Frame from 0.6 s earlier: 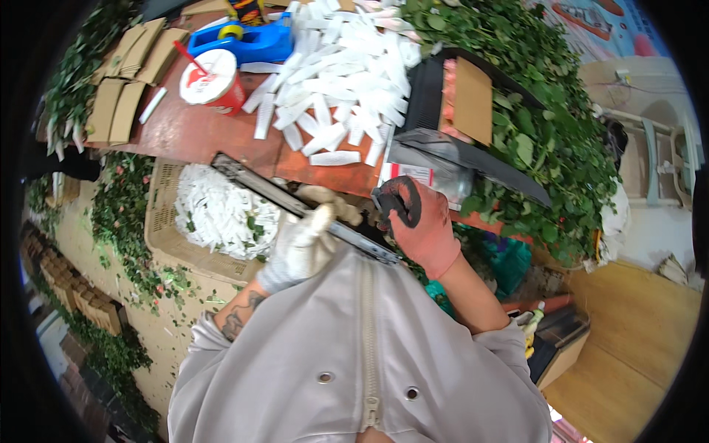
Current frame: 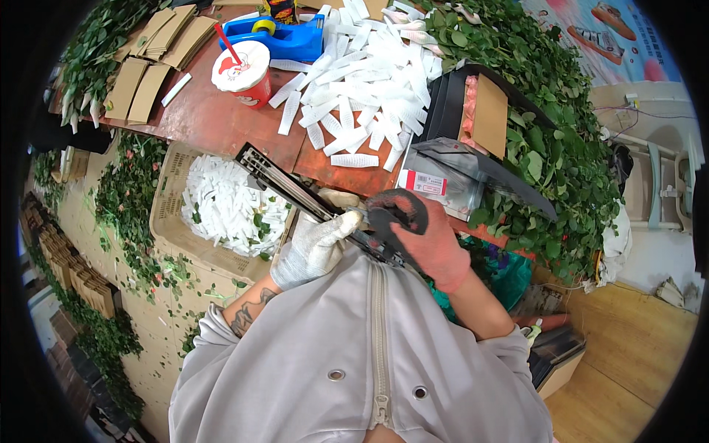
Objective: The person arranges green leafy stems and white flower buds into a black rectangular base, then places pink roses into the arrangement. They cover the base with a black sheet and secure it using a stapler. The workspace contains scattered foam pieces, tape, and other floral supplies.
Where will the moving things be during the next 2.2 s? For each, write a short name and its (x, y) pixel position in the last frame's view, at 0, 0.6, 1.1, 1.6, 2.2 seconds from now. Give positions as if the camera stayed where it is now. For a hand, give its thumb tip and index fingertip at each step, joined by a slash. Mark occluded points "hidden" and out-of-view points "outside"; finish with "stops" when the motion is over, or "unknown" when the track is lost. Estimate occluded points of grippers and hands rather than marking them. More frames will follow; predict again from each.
black and silver stapler: (319, 208) (311, 212) (313, 213) (327, 213) (379, 216)
left hand: (349, 219)/(346, 201) (301, 196)/(296, 176) (310, 200)/(306, 175) (320, 198)/(325, 164) (381, 261)/(376, 199)
right hand: (386, 225)/(374, 206) (420, 275)/(434, 248) (411, 277)/(419, 249) (394, 276)/(414, 225) (413, 226)/(406, 202)

